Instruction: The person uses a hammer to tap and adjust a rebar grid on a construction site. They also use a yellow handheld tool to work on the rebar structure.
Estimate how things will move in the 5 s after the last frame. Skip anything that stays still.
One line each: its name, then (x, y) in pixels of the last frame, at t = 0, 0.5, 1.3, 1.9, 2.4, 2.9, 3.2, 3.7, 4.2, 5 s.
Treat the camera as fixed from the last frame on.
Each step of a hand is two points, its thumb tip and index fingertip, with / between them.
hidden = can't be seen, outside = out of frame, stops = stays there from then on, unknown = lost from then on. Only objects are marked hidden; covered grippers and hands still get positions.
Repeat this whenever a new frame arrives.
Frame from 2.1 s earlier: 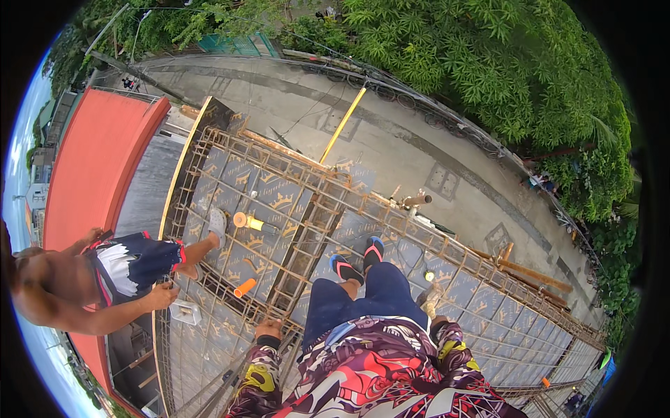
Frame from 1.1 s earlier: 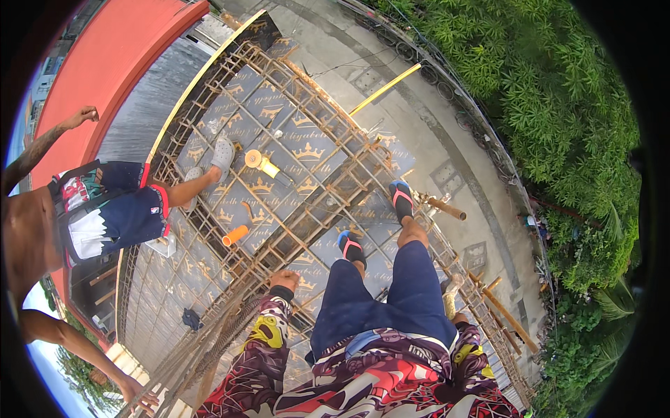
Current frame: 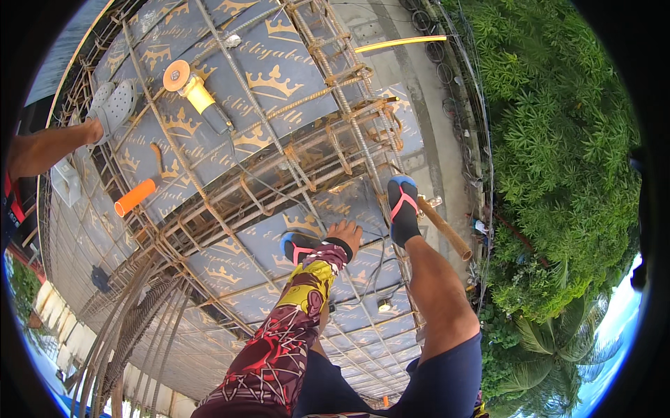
sledgehammer with yellow handle: hidden hidden (445, 168) (420, 125) (426, 117) (433, 112) (418, 120) (422, 122) (418, 122) (440, 116)
left hand: (353, 243)/(359, 229) (301, 270)/(302, 268) (337, 145)/(307, 129) (337, 150)/(307, 138) stops
right hand: (403, 248)/(414, 244) (443, 296)/(451, 294) (434, 183)/(440, 180) (420, 141)/(426, 136) (427, 133)/(434, 128) (428, 131)/(436, 126) (419, 138)/(425, 132) (422, 140)/(428, 135) (420, 139)/(424, 134) (436, 134)/(443, 132)

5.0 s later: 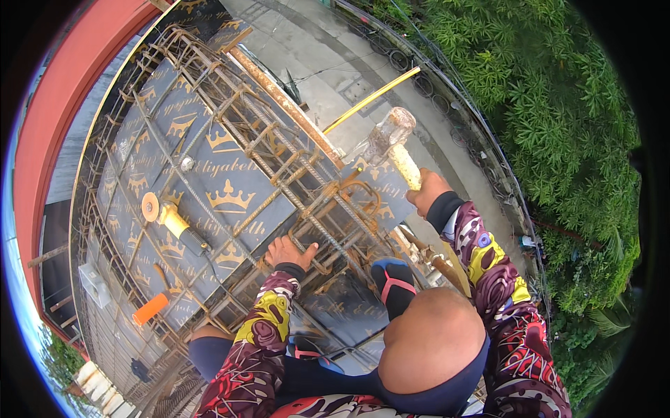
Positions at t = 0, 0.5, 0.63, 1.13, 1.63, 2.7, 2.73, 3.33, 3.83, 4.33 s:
sledgehammer with yellow handle: (408, 169) (396, 198) (415, 189) (295, 61) (34, 292) (233, 374) (229, 372) hidden hidden hidden
left hand: (315, 246)/(287, 241) (316, 247)/(287, 240) (321, 245)/(291, 237) (395, 235)/(314, 167) (83, 309)/(72, 302) (258, 382)/(254, 383) (256, 380)/(252, 381) (227, 266)/(219, 259) (300, 250)/(285, 248) (301, 250)/(284, 250)
right hand: (409, 194)/(419, 187) (401, 219)/(410, 210) (417, 210)/(424, 202) (279, 103)/(282, 74) unknown

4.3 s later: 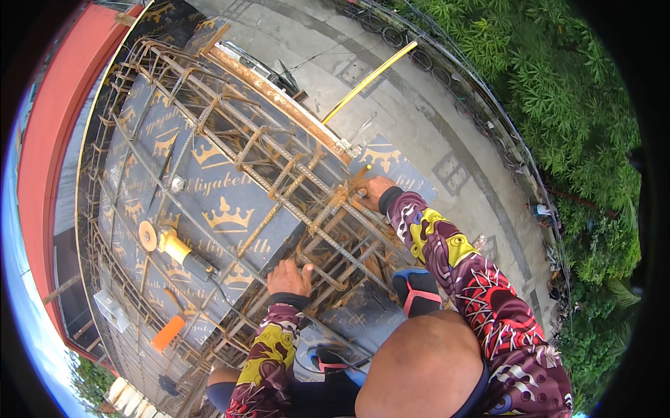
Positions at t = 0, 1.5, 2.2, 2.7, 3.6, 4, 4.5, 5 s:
sledgehammer with yellow handle: hidden hidden (247, 374) (259, 376) (162, 342) hidden (455, 198) (435, 175)
left hand: (312, 264)/(294, 264) (313, 263)/(294, 257) (308, 363)/(301, 368) (291, 375)/(283, 387) (216, 367)/(209, 361) (130, 329)/(90, 229) (338, 275)/(294, 247) (333, 283)/(284, 251)
right hand: (357, 199)/(358, 193) (427, 161)/(425, 173) (406, 137)/(416, 145) (200, 195)/(213, 178) (161, 375)/(164, 352) unknown

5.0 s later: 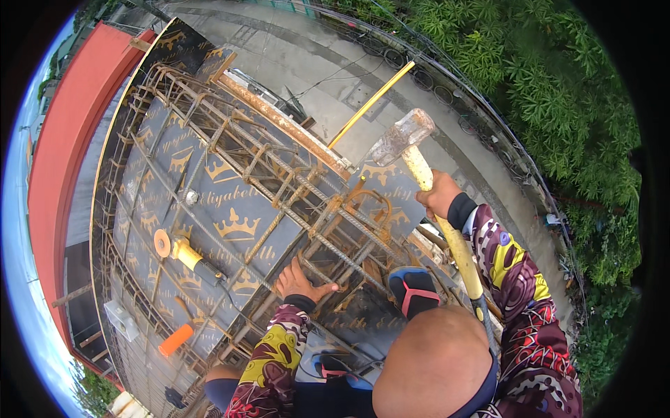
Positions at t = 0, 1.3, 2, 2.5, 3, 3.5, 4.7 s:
sledgehammer with yellow handle: (425, 180) (407, 172) (394, 199) (426, 176) (414, 215) (410, 213) (416, 203)
left hand: (337, 288)/(291, 259) (338, 286)/(293, 256) (343, 282)/(300, 253) (341, 285)/(295, 256) (337, 286)/(293, 257) (336, 285)/(292, 257) (345, 229)/(348, 222)
right hand: (417, 196)/(423, 192) (410, 196)/(421, 180) (406, 217)/(412, 204) (415, 189)/(420, 190) (415, 232)/(416, 229) (399, 224)/(403, 227) (409, 218)/(413, 219)

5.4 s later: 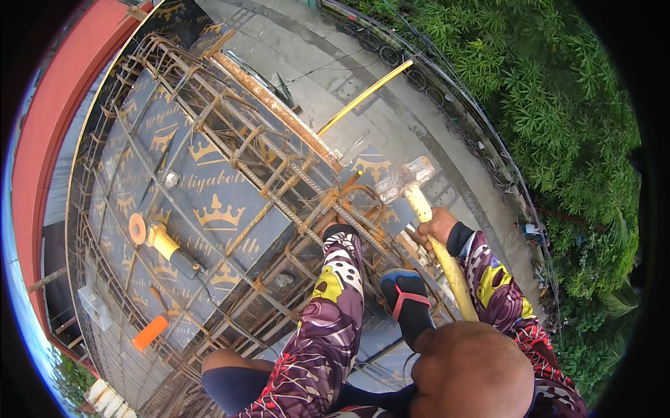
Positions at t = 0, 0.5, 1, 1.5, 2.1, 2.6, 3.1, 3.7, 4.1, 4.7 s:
sledgehammer with yellow handle: (424, 212) (430, 226) (444, 231) (446, 244) (442, 243) (450, 242) (406, 221) (59, 184) (157, 417) (214, 411)
short bent rusty rebar offcut: hidden hidden hidden hidden hidden (186, 265) (160, 299) stops
left hand: (333, 225)/(336, 219) (342, 223)/(339, 223) (350, 224)/(343, 225) (346, 231)/(340, 233) (353, 236)/(350, 225) (170, 273)/(171, 268) (184, 295)/(189, 300) outside/(97, 349) (204, 404)/(196, 403) (277, 413)/(274, 414)
right hand: (417, 231)/(420, 227) (423, 245)/(424, 238) (435, 250)/(437, 242) (429, 257)/(431, 249) (438, 252)/(440, 246) (451, 234)/(453, 227) (425, 228)/(419, 210) unknown

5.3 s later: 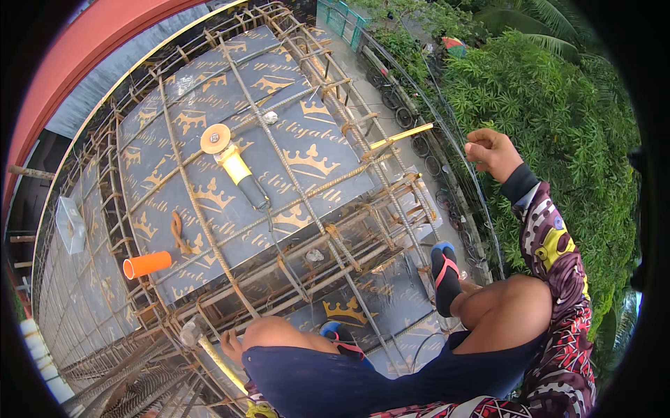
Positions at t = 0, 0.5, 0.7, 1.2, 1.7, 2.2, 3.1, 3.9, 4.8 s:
left hand: (252, 335)/(229, 330) (298, 267)/(282, 248) unknown
right hand: (466, 144)/(467, 138) (526, 276)/(525, 275) (512, 300)/(518, 301) (493, 305)/(501, 309) (496, 293)/(496, 301) (500, 293)/(503, 293) (497, 295)/(496, 298) (498, 301)/(499, 303) (498, 307)/(499, 309)

